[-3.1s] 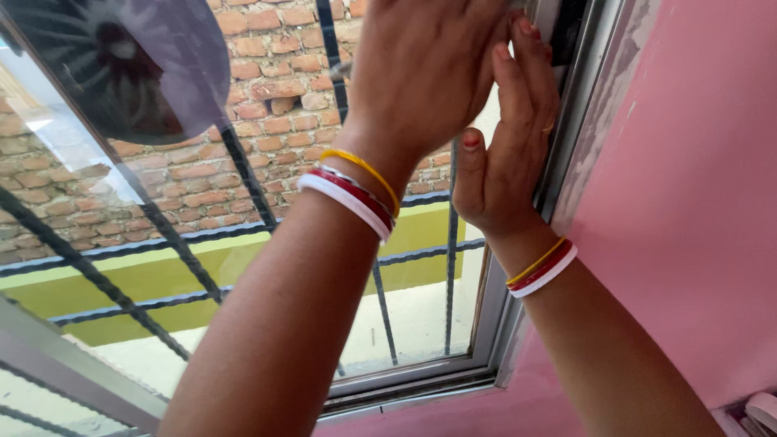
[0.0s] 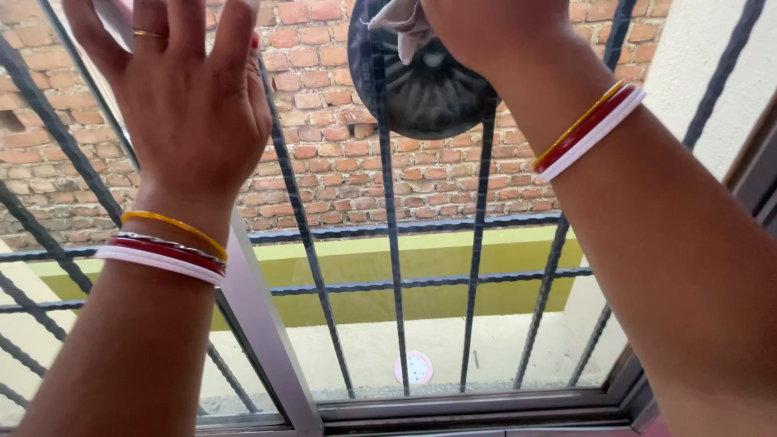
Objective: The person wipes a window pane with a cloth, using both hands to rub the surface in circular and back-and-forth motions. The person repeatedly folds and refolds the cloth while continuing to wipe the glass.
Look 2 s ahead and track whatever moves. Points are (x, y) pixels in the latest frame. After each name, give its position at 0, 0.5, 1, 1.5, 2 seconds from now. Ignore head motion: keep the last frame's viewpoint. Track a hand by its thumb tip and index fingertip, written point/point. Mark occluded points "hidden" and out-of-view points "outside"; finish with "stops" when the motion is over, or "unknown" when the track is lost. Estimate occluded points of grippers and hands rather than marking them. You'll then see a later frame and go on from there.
grey cloth: hidden hidden (257, 77) (282, 124) (355, 66)
left hand: (213, 61)/(230, 10) (156, 52)/outside (154, 33)/outside (209, 103)/(212, 29) (272, 153)/(254, 62)

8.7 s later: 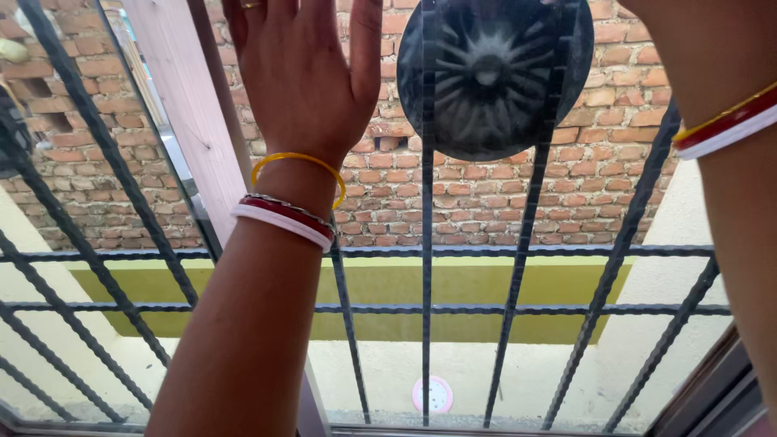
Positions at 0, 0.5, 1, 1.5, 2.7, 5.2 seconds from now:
grey cloth: hidden (393, 167) (320, 152) (331, 216) (485, 191) hidden
left hand: (369, 9)/outside (362, 138)/(334, 67) (353, 231)/(313, 157) (338, 277)/(311, 223) (400, 212)/(360, 159) (531, 217)/(549, 173)

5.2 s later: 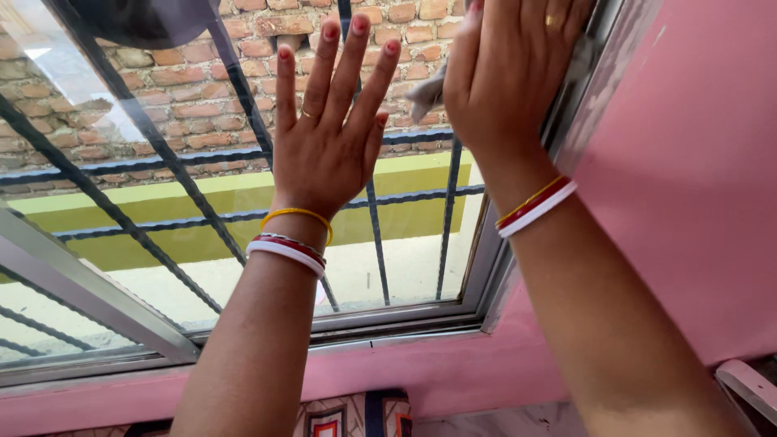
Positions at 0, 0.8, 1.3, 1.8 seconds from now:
grey cloth: hidden (485, 107) (354, 205) (381, 35)
left hand: (379, 99)/(394, 39) (302, 126)/(235, 67) (277, 160)/(231, 103) (200, 43)/outside

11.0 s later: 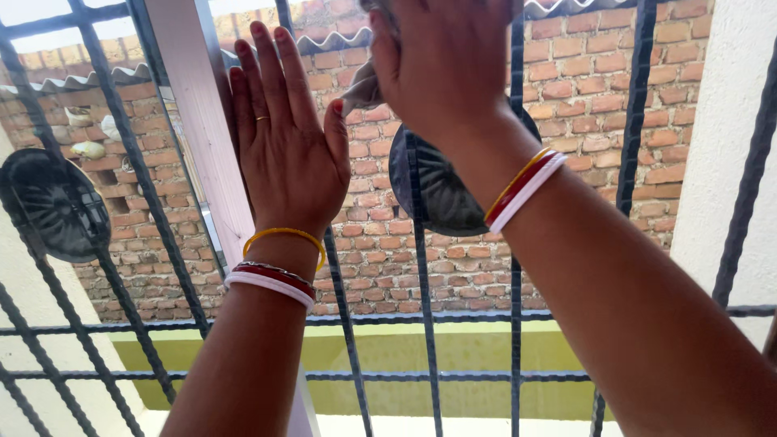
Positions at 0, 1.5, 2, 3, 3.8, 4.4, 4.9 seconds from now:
grey cloth: (382, 55) (628, 59) (471, 159) (566, 138) (445, 170) (340, 308) (384, 297)
left hand: (329, 107)/(282, 44) (399, 134)/(348, 81) (398, 139)/(348, 89) (395, 223)/(385, 165) (291, 253)/(325, 212) (280, 277)/(276, 243) (316, 327)/(297, 285)
right hand: (366, 39)/outside (625, 16)/(624, 13) (448, 186)/(436, 126) (522, 162)/(529, 102) (409, 201)/(404, 142) (328, 328)/(295, 293) (366, 311)/(353, 270)

